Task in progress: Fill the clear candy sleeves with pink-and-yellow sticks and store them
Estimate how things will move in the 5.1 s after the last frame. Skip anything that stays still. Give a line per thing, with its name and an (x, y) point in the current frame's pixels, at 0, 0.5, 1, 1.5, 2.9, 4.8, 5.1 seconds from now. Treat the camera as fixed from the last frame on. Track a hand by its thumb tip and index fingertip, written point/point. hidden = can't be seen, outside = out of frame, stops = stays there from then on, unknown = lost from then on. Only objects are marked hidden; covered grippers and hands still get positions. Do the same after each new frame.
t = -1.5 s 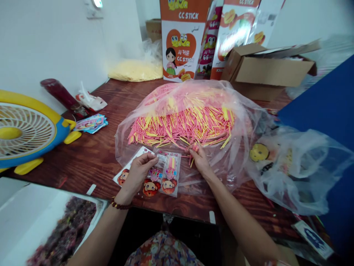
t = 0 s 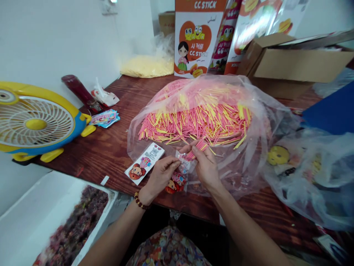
clear candy sleeve with cartoon girl: (178, 171) (176, 172) (172, 166) (165, 159) (177, 163) (179, 172) (179, 172)
bunch of pink and yellow candy sticks: (196, 150) (186, 152) (178, 153) (170, 149) (179, 153) (180, 164) (180, 164)
left hand: (180, 162)/(181, 169) (181, 156)/(181, 159) (173, 152)/(177, 152) (161, 144)/(166, 141) (173, 153)/(173, 150) (152, 151)/(150, 151) (150, 148)/(149, 149)
right hand: (194, 147)/(191, 146) (182, 150)/(175, 143) (178, 135)/(170, 137) (188, 116)/(176, 118) (181, 151)/(185, 156) (229, 121)/(227, 124) (223, 135)/(223, 142)

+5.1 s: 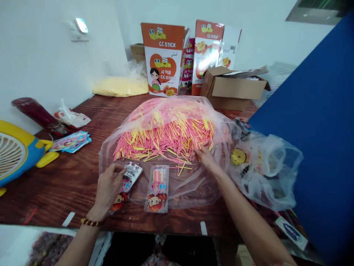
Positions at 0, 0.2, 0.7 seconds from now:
clear candy sleeve with cartoon girl: (124, 185) (125, 188) (137, 193)
bunch of pink and yellow candy sticks: (198, 150) (196, 157) (192, 164)
left hand: (126, 169)/(124, 170) (128, 170)/(125, 168) (141, 175)/(137, 174)
right hand: (193, 146)/(195, 152) (193, 157)/(193, 156) (191, 164)/(189, 163)

